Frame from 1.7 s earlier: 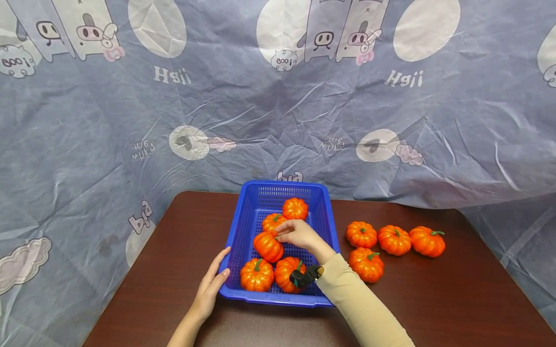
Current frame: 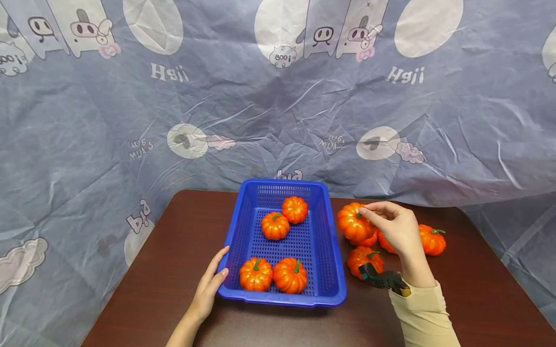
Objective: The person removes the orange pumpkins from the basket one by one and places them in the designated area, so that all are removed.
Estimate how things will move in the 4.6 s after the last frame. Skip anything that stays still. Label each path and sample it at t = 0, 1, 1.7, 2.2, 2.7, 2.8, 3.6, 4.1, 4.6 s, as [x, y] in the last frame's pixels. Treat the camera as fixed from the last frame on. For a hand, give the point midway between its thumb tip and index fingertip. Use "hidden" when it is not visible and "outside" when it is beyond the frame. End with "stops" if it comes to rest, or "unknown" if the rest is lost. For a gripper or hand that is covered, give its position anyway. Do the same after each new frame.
small orange pumpkin: [355, 223] [409, 256] [404, 267] stops
right hand: [369, 210] [423, 248] [416, 258] [424, 245] [396, 219] [382, 214] [313, 226] [296, 246] [292, 259]

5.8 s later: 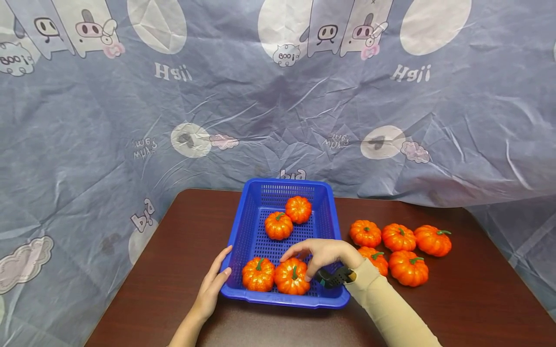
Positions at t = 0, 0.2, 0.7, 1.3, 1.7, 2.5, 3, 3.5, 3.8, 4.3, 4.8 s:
small orange pumpkin: [292, 277] [291, 276] [288, 249] [333, 224] [368, 223] [435, 242] [449, 261] [450, 272] [447, 273] stops
right hand: [299, 272] [298, 271] [301, 242] [349, 221] [386, 220] [456, 248] [467, 265] [471, 274] [468, 275] [468, 271] [449, 236]

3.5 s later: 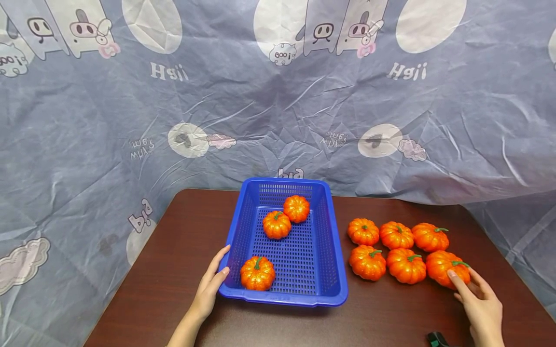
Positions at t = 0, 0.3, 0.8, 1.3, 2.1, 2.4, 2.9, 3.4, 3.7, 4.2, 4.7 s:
right hand: [468, 271] [465, 272] [465, 268] [446, 233] [375, 191] [345, 185] [301, 197] [274, 224] [268, 235] [261, 256] [263, 270]

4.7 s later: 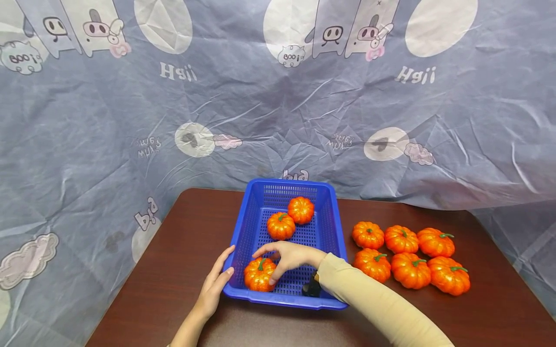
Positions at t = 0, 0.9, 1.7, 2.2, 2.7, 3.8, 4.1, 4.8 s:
small orange pumpkin: [261, 276] [261, 252] [305, 216] [344, 228] [370, 261] [384, 307] stops
right hand: [267, 270] [271, 245] [318, 214] [359, 227] [387, 258] [396, 301] [399, 300] [399, 246]

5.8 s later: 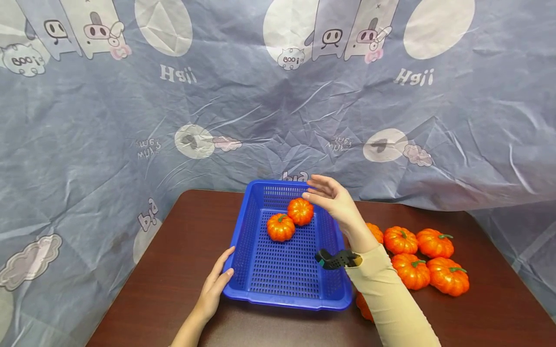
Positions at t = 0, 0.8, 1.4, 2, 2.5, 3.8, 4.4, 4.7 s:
small orange pumpkin: [281, 227] [281, 227] [279, 228] [276, 229] [277, 224] [337, 206] [407, 232] [422, 258]
right hand: [315, 187] [287, 204] [288, 222] [286, 227] [287, 220] [352, 204] [425, 232] [441, 260]

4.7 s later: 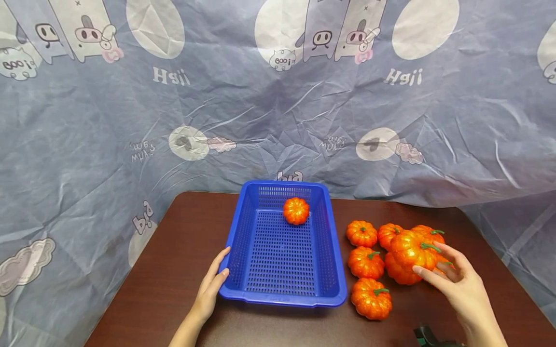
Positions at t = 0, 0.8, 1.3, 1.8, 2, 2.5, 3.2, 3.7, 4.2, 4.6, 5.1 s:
small orange pumpkin: [414, 253] [415, 300] stops
right hand: [432, 255] [431, 299] [429, 300] [432, 255] [423, 232] [388, 193] [333, 174] [308, 184] [302, 197] [301, 202] [302, 204]

